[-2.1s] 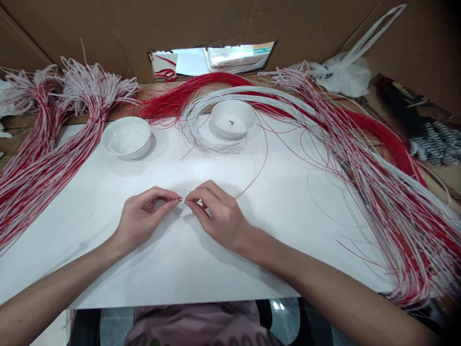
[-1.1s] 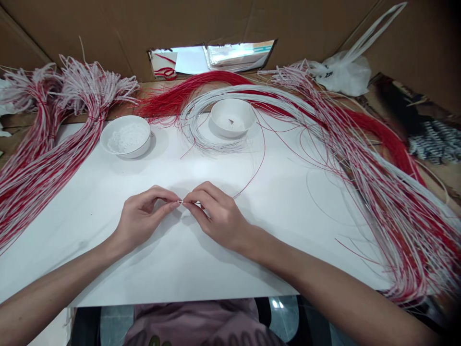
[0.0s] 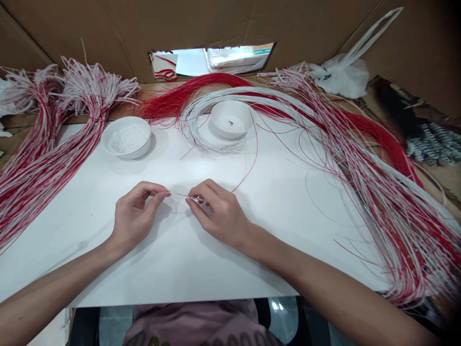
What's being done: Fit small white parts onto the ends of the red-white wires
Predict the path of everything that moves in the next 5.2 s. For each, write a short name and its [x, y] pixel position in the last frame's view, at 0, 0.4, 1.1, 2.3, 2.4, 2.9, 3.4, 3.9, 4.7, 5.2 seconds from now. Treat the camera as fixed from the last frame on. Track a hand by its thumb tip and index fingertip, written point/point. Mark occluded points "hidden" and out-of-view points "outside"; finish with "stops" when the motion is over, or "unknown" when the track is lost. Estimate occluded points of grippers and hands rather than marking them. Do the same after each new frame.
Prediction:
red-white wire pair: [243, 179] [242, 178] [243, 178] [241, 172] [243, 166] [246, 158] stops
left hand: [165, 190]/[166, 192] [159, 185]/[158, 186] [171, 204]/[175, 192] [172, 202]/[180, 196] [170, 200]/[177, 195] [166, 192]/[169, 190] [166, 191]/[168, 187] [165, 189]/[168, 183] [165, 192]/[167, 187] [167, 193]/[171, 186]
right hand: [193, 198]/[190, 202] [193, 195]/[193, 199] [192, 197]/[191, 200] [192, 200]/[193, 189] [197, 198]/[196, 187] [211, 186]/[209, 190] [209, 182]/[209, 184] [210, 179]/[210, 181] [210, 180]/[211, 182] [206, 185]/[208, 188]

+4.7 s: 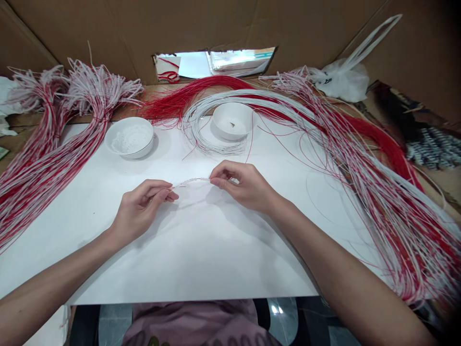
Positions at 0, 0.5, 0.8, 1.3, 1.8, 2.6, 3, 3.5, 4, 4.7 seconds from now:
red-white wire pair: [249, 156] [247, 157] [248, 157] [246, 158] [247, 159] [244, 161] [246, 161] [245, 163] [244, 167] [243, 168]
left hand: [168, 192]/[169, 187] [170, 192]/[173, 186] [168, 192]/[171, 190] [172, 196]/[177, 190] [171, 198]/[176, 196] [175, 201]/[181, 199] [174, 201]/[177, 198] [175, 204]/[176, 202] [177, 205]/[181, 203] [176, 206]/[181, 205]
right hand: [212, 180]/[212, 183] [207, 186]/[210, 188] [209, 184]/[211, 187] [206, 189]/[208, 191] [207, 188]/[209, 191] [203, 193]/[203, 197] [204, 193]/[205, 196] [199, 196]/[201, 201] [194, 201]/[195, 203] [190, 205]/[194, 206]

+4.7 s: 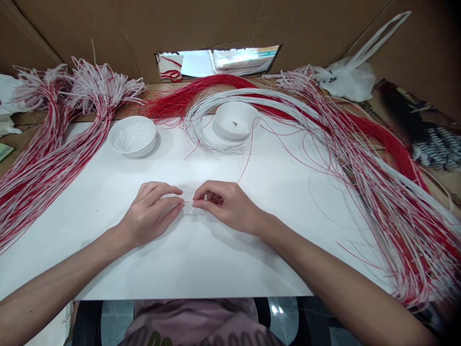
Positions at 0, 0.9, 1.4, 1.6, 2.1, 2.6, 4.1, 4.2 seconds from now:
red-white wire pair: [246, 167] [246, 172] [248, 168] [249, 167] [249, 167] [254, 162] [214, 184] [326, 190]
left hand: [178, 205]/[184, 204] [182, 208]/[188, 201] [175, 197]/[183, 196] [179, 199]/[184, 191] [174, 195]/[181, 195] [175, 194]/[178, 187] [160, 116]/[180, 136] unknown
right hand: [192, 203]/[196, 204] [199, 206]/[196, 206] [203, 201]/[199, 201] [203, 196]/[202, 197] [200, 199]/[202, 200] [206, 189]/[210, 188] [250, 218]/[241, 211] [412, 283]/[378, 261]

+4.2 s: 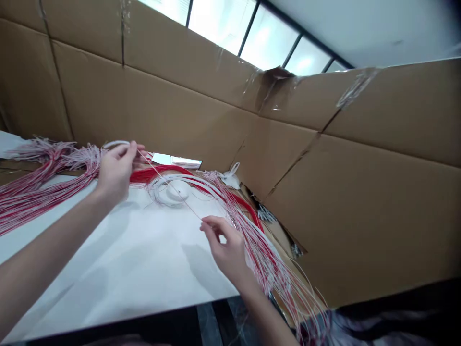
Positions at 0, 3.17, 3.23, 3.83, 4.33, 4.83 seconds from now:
red-white wire pair: [186, 202] [222, 201] [220, 198] hidden hidden hidden
red-white wire pair: hidden hidden hidden [196, 176] [196, 172] [184, 164]
left hand: [137, 144]/[145, 150] [181, 174]/[181, 171] [179, 176]/[179, 173] [180, 168]/[178, 166] [179, 163]/[175, 167] [180, 164]/[178, 168]
right hand: [205, 227]/[202, 224] [207, 189]/[210, 188] [206, 187]/[210, 186] [208, 187]/[212, 186] [208, 176]/[209, 178] [185, 160]/[184, 167]

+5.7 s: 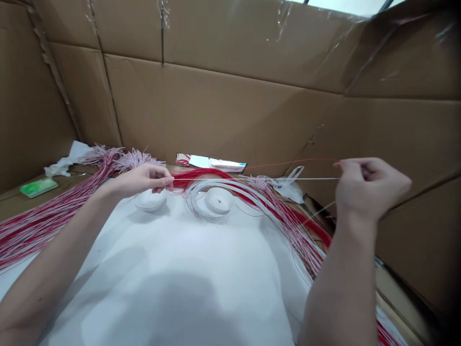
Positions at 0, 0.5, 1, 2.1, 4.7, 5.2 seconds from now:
red-white wire pair: [288, 179] [269, 183] [202, 181] [194, 196] [226, 229] [229, 231]
left hand: [177, 182]/[172, 190] [168, 175]/[164, 182] [174, 177]/[170, 187] [193, 197]/[191, 204] [156, 175]/[159, 161] [154, 205]/[155, 201]
right hand: [345, 168]/[334, 161] [352, 180]/[349, 173] unknown

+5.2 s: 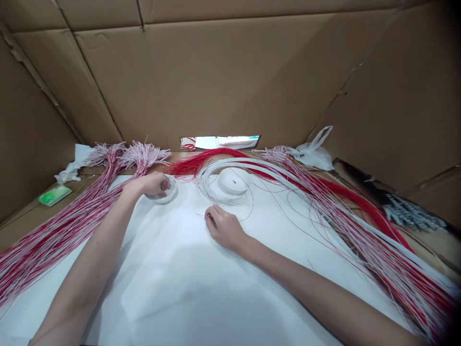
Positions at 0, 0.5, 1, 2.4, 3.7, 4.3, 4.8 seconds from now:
left hand: [166, 197]/[167, 193] [167, 191]/[163, 192] [180, 198]/[179, 201] [162, 190]/[162, 195] [178, 194]/[178, 195] [160, 195]/[165, 196] [171, 187]/[176, 191]
right hand: [209, 217]/[207, 219] [209, 217]/[207, 219] [209, 217]/[207, 218] [208, 218]/[207, 219] [199, 226]/[202, 226] [199, 222]/[204, 226] [200, 221]/[205, 226]

